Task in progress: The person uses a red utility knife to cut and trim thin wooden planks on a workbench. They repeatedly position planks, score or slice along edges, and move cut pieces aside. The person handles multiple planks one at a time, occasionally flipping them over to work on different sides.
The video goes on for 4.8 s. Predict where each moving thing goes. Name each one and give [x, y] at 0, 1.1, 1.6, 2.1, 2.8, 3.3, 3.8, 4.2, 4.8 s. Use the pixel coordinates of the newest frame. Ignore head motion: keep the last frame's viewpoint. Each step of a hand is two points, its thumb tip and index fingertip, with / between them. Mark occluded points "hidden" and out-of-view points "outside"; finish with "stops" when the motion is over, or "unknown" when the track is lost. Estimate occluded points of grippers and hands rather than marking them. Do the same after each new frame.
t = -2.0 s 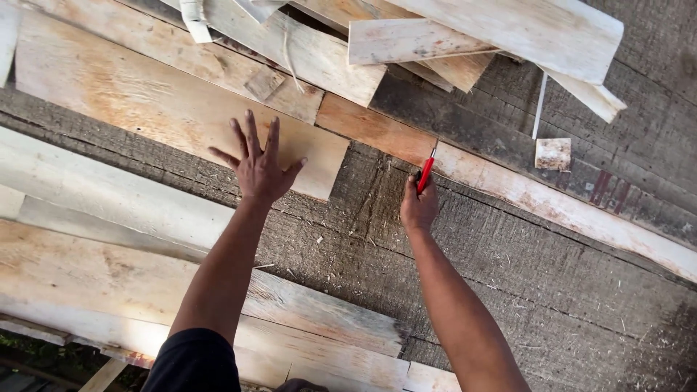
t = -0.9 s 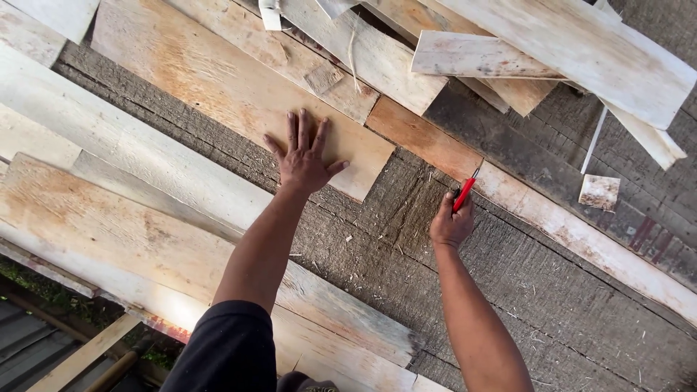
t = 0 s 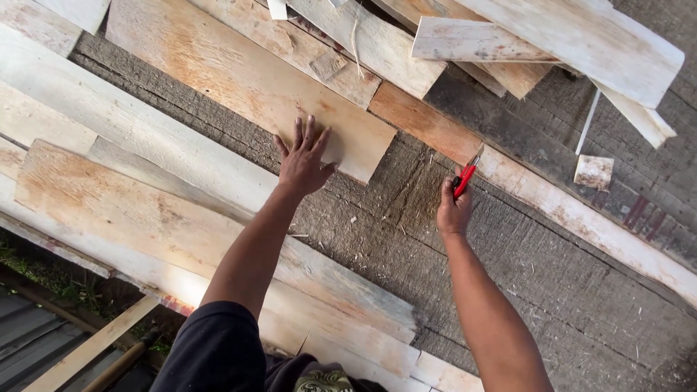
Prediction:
red utility knife: [465, 179] [369, 173] [372, 172] [371, 164] [367, 154] [370, 156] [374, 155] [371, 150] [443, 152]
wide tan veneer plank with orange grain: [246, 85] [246, 73] [251, 74] [242, 75] [238, 73] [238, 72] [233, 66] [232, 63] [239, 69]
left hand: [338, 165]/[330, 126] [342, 155]/[334, 113] [345, 153]/[336, 114] [335, 157]/[330, 114] [323, 159]/[329, 117] [323, 158]/[331, 117] [365, 133]/[378, 99] stops
right hand: [445, 179]/[453, 167] [368, 185]/[373, 156] [371, 183]/[374, 155] [367, 176]/[373, 158] [355, 157]/[371, 149] [361, 159]/[375, 150] [356, 154]/[366, 150] [352, 150]/[364, 139] [428, 158]/[455, 150]

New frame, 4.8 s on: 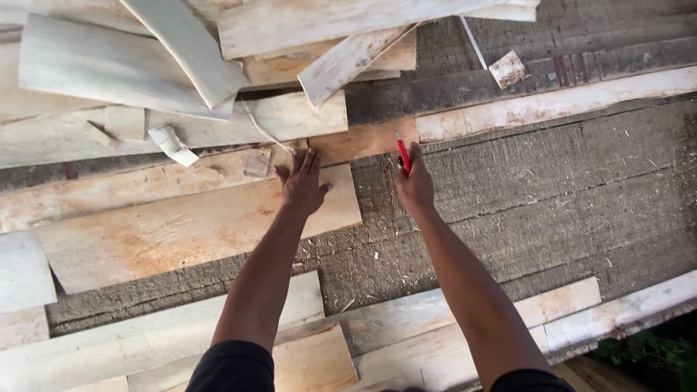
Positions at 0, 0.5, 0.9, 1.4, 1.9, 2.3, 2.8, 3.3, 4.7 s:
red utility knife: [404, 155] [394, 150] [392, 152] [390, 154] [362, 191] [341, 213] [342, 212] [346, 212] [367, 197]
left hand: [330, 185]/[319, 155] [330, 190]/[316, 159] [325, 195]/[310, 159] [323, 194]/[313, 161] [286, 222]/[256, 183] [277, 223]/[248, 187] [173, 210]/[130, 190] [149, 217]/[101, 207] [165, 224]/[123, 210]
right hand: [397, 168]/[411, 145] [395, 168]/[406, 144] [394, 170]/[405, 143] [392, 170]/[405, 142] [374, 193]/[367, 170] [355, 214]/[342, 192] [354, 212]/[341, 193] [354, 208]/[344, 193] [363, 205]/[357, 187]

